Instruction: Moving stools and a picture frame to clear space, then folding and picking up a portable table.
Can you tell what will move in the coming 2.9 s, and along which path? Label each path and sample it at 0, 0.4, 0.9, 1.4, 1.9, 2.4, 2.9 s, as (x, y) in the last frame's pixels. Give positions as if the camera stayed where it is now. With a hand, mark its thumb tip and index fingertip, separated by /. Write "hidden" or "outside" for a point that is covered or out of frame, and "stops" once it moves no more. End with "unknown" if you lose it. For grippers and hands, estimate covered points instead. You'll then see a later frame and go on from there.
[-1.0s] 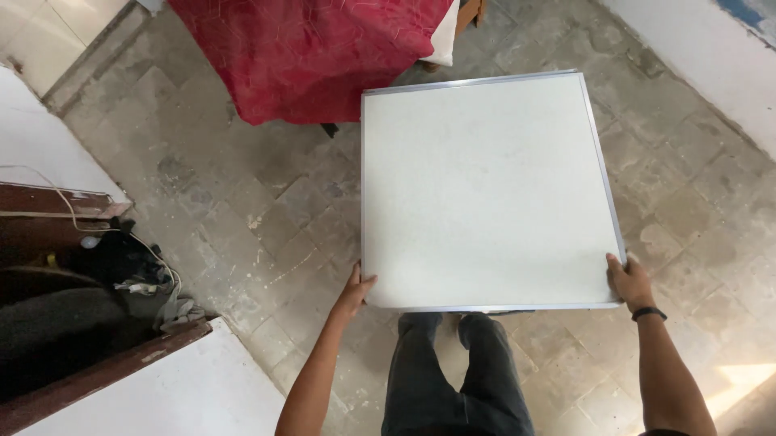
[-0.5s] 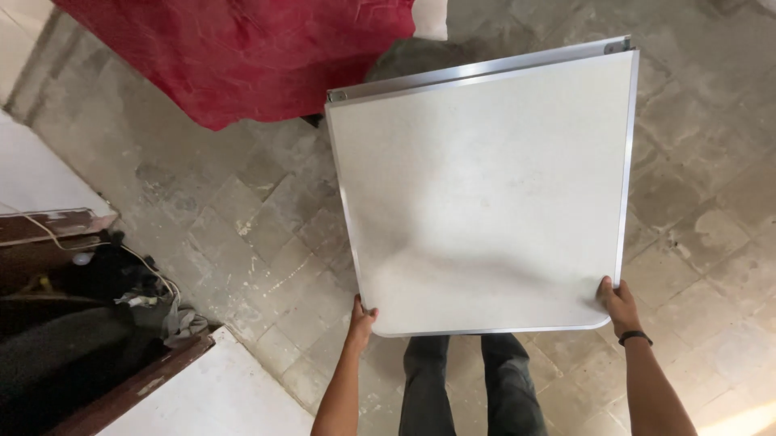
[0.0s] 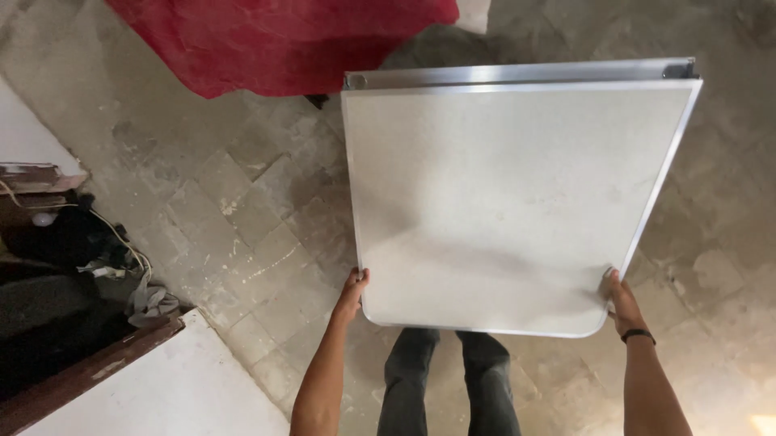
white folding table: (503, 200) (518, 210) (532, 189) (514, 162) (571, 132) (574, 139) (610, 100)
left hand: (371, 267)/(368, 263) (373, 273)/(375, 273) (416, 272)/(412, 269) (403, 234)/(410, 232) (395, 91)/(409, 43) (478, 40)/outside (526, 0)/outside
right hand: (615, 265)/(608, 267) (604, 245)/(640, 228) (376, 251)/(408, 214) (393, 198)/(411, 153) (456, 205)/(492, 171) (484, 199)/(506, 160) (570, 169)/(591, 123)

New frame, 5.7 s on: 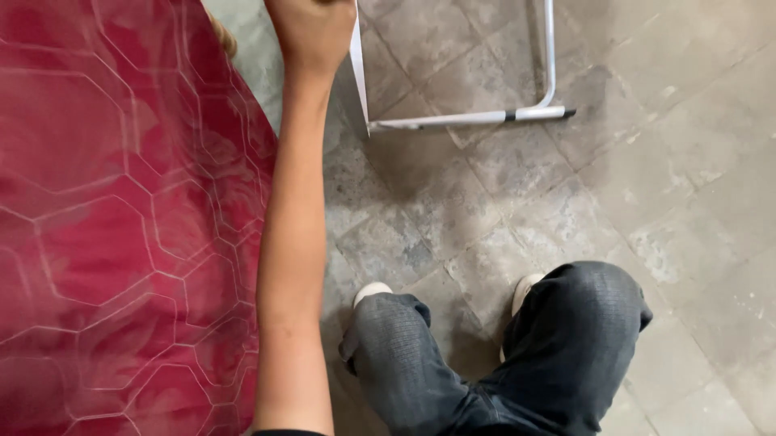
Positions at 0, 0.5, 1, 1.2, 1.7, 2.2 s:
white folding table: hidden (520, 54) (634, 41) (590, 35) (418, 81) (299, 92)

